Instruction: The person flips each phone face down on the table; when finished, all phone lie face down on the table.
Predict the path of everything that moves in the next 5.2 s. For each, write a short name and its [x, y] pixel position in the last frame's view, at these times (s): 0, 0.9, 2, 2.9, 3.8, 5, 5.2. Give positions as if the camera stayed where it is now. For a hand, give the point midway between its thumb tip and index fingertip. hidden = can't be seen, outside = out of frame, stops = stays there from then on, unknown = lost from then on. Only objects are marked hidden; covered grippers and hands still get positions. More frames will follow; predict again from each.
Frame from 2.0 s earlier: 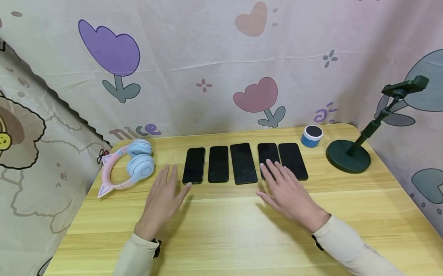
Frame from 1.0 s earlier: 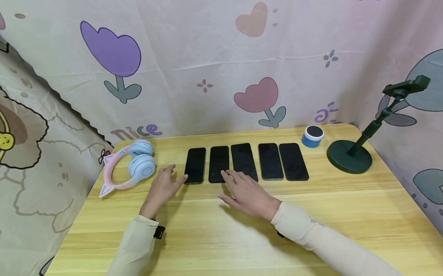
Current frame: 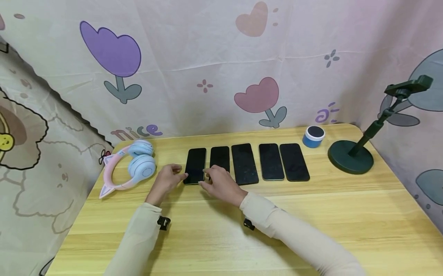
left hand: [178, 171] [183, 175] [180, 173] [174, 166] [178, 164] [186, 166] [186, 167]
right hand: [196, 178] [196, 179] [191, 171] [189, 173] [181, 165] [184, 162] [185, 163]

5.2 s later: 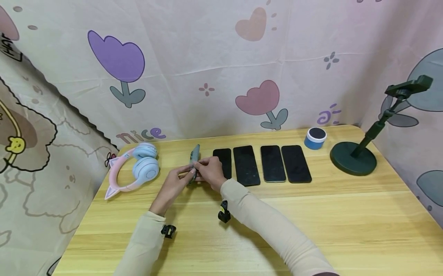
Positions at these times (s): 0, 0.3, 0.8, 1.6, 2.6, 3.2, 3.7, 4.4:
left hand: [189, 168] [190, 169] [186, 174] [186, 177] [197, 166] [209, 171] stops
right hand: [188, 164] [188, 167] [189, 174] [193, 180] [217, 164] [225, 174] [223, 175] [221, 172]

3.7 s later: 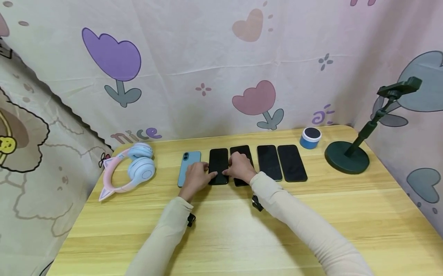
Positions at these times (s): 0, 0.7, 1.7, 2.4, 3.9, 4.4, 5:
black smartphone: [219, 166] [217, 166] [213, 166] stops
left hand: [208, 169] [208, 170] [200, 164] [197, 161] [205, 164] [209, 165] [210, 168]
right hand: [220, 175] [218, 172] [212, 165] [205, 163] [205, 158] [209, 158] [212, 162]

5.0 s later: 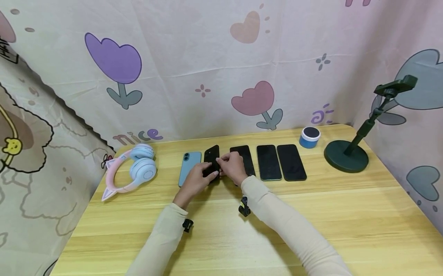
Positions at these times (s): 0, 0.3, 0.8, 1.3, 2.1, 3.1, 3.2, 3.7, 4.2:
left hand: [210, 168] [211, 171] [210, 173] [211, 169] [225, 173] [232, 172] [232, 171] [229, 166] [226, 162]
right hand: [211, 162] [213, 165] [213, 170] [217, 165] [240, 160] [243, 167] [242, 168] [238, 165] [233, 163]

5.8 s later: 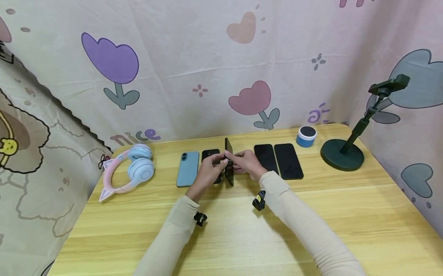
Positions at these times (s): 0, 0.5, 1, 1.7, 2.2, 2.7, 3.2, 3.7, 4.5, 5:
left hand: [223, 157] [225, 158] [228, 158] [231, 160] [233, 164] [234, 166] [235, 165] [243, 166] [257, 176] [257, 173]
right hand: [223, 155] [223, 154] [226, 154] [230, 154] [233, 155] [236, 163] [238, 162] [255, 158] [269, 161] [266, 162]

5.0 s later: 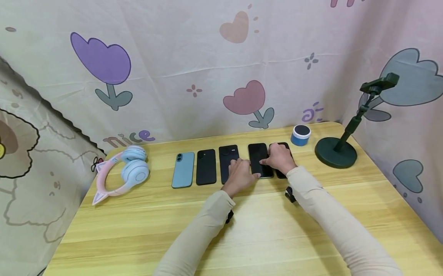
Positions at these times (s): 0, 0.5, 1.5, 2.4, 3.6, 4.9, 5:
light blue smartphone: [260, 160] [259, 160] [254, 158] stops
left hand: [253, 172] [252, 170] [245, 161] [250, 158] [254, 160] [256, 167] [256, 167]
right hand: [261, 161] [260, 161] [252, 157] [247, 155] [249, 149] [256, 155] [256, 155]

